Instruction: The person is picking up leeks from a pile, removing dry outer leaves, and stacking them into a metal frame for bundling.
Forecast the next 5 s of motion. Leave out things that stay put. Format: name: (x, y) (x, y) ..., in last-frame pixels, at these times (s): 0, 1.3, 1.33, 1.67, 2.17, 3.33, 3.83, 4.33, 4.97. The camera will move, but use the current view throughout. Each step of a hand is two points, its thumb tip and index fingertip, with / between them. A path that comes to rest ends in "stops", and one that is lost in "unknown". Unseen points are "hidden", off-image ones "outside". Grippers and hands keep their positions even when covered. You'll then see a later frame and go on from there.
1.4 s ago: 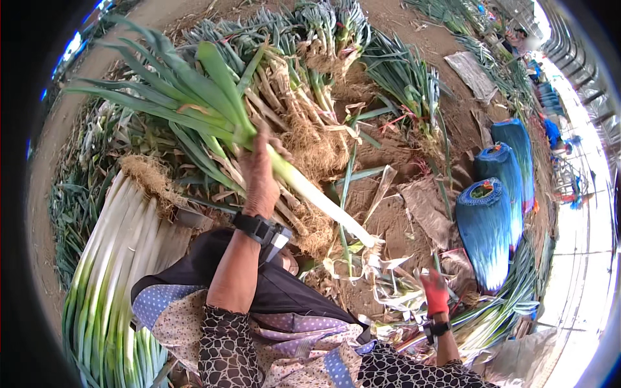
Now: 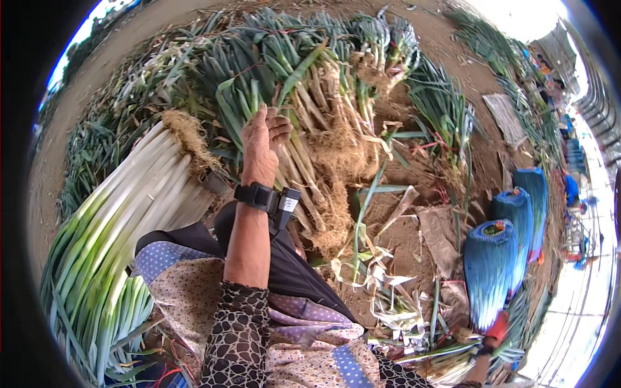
long leek with green leaves: hidden (323, 147) (326, 149) (392, 151) (364, 113) (313, 130) (316, 139) (312, 132) (273, 127)
left hand: (271, 103)/(285, 110) (297, 131)/(307, 141) (302, 133)/(314, 141) (352, 135)/(358, 125) (353, 123)/(360, 119) (310, 111)/(319, 114) (305, 110)/(322, 123) (269, 101)/(297, 125) (233, 105)/(271, 113)
right hand: (490, 318)/(495, 315) (397, 253)/(402, 251) (405, 263)/(410, 260) (455, 319)/(454, 305) (378, 233)/(380, 222) (350, 175)/(354, 158) (367, 226)/(369, 222) (390, 319)/(398, 320) (441, 327)/(447, 327)

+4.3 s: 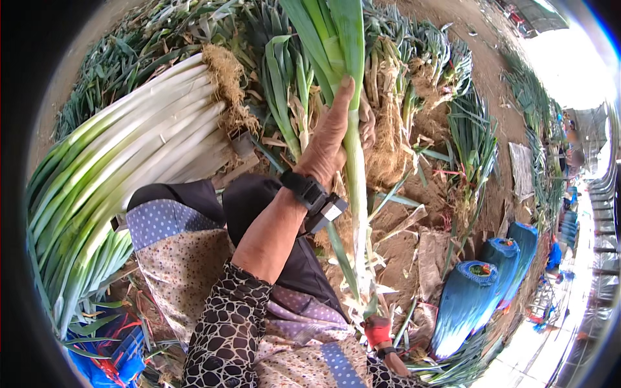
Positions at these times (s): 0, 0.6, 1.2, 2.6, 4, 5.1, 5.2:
long leek with green leaves: (352, 121) (330, 106) (357, 114) (341, 120) (344, 130) stops
left hand: (347, 78)/(360, 115) (294, 63)/(329, 88) (344, 94)/(359, 97) (328, 69)/(357, 80) (369, 93)/(357, 94) (375, 100)/(359, 93) (375, 98)/(357, 90)
right hand: (361, 323)/(368, 325) (404, 341)/(409, 342) (361, 196)/(381, 185) (354, 218)/(376, 216) (350, 240)/(349, 239) (345, 178)/(366, 141) (342, 195)/(359, 159)

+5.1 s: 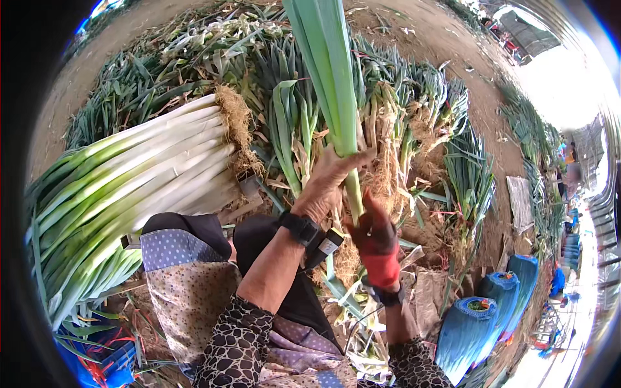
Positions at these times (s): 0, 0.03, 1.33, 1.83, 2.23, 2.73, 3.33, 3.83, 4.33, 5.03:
long leek with green leaves: (350, 177) (350, 178) (322, 173) (317, 172) (312, 176) (309, 164) (354, 161) (356, 170) (367, 138) (352, 160)
left hand: (373, 152)/(360, 144) (373, 150)/(359, 141) (298, 118)/(344, 118) (283, 125)/(330, 122) (239, 120)/(308, 129) (262, 118)/(322, 137) (345, 145)/(349, 138) (345, 159)/(347, 151) (379, 197)/(383, 197) (351, 134)/(369, 138)
right hand: (345, 221)/(365, 188) (343, 236)/(359, 204) (374, 328)/(382, 322) (364, 215)/(372, 210) (370, 247)/(370, 243) (338, 242)/(353, 221) (362, 233)/(391, 219) (363, 238)/(389, 225) (365, 246)/(372, 229) (369, 221)/(399, 196)

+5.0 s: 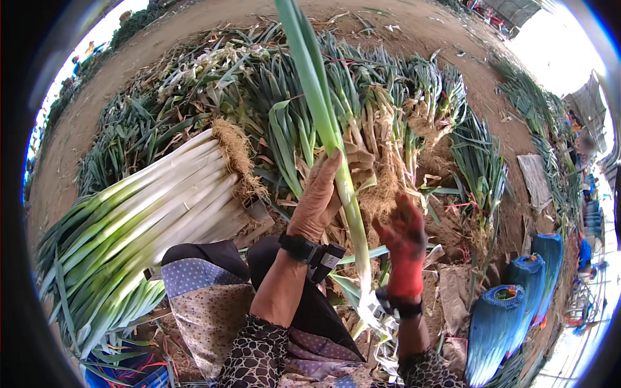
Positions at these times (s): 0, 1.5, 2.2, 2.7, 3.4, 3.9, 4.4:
long leek with green leaves: (342, 175) (323, 181) (340, 180) (323, 178) (317, 169) (336, 181) (311, 181)
left hand: (335, 149)/(356, 149) (306, 136)/(315, 155) (339, 148)/(349, 156) (323, 139)/(320, 146) (297, 137)/(321, 149) (308, 144)/(345, 153) (267, 147)/(329, 151)
right hand: (371, 229)/(398, 200) (373, 252)/(387, 234) (339, 207)/(354, 192) (366, 291)/(376, 287) (384, 294)/(389, 279) (359, 195)/(370, 177) (339, 258)/(350, 241)

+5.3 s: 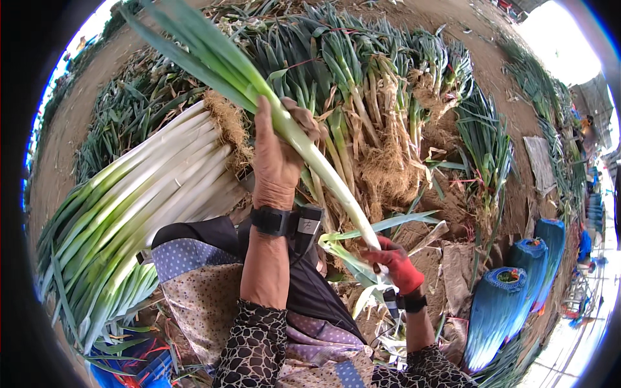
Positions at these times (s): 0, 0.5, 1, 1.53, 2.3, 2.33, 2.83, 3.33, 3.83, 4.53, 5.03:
long leek with green leaves: (294, 134) (309, 147) (308, 144) (302, 142) (301, 134) (293, 134) (302, 135) (309, 131) (323, 136) (317, 141) (314, 134)
left hand: (263, 95)/(291, 106) (289, 97)/(304, 119) (289, 100)/(303, 117) (276, 94)/(296, 112) (274, 80)/(289, 96) (273, 79)/(286, 95) (305, 88)/(300, 97) (309, 87)/(302, 99) (321, 90)/(317, 100) (307, 96)/(298, 103) (311, 97)/(303, 106)
right hand: (368, 254)/(364, 241) (342, 213)/(360, 183) (340, 215)/(343, 211) (369, 300)/(371, 300) (377, 290)/(383, 276) (377, 292)/(379, 279) (386, 325)/(380, 325) (419, 337)/(428, 326) (381, 280)/(377, 269) (385, 276)/(405, 250) (397, 321)/(397, 318)

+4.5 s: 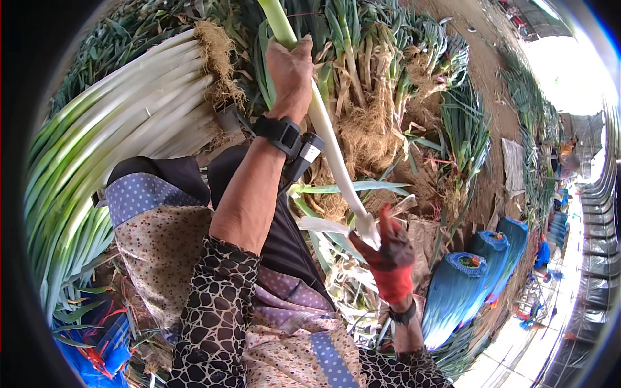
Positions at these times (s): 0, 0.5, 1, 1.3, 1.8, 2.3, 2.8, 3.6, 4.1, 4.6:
long leek with green leaves: (306, 82) (303, 75) (301, 66) (301, 66) (288, 52) (287, 44) (258, 29) hidden (49, 125) (53, 125)
left hand: (307, 34)/(294, 41) (312, 35)/(300, 44) (317, 24)/(304, 38) (324, 42)/(313, 57) (318, 42)/(311, 48) (312, 40)/(311, 49) (286, 31)/(290, 36) unknown
right hand: (357, 237)/(381, 212) (361, 288)/(361, 285) (366, 250)/(398, 225) (342, 221)/(354, 215) (356, 292)/(376, 276) (349, 215)/(364, 198) (350, 207)/(355, 191) (191, 18)/outside (172, 49)/(166, 39) (177, 52)/(168, 43)

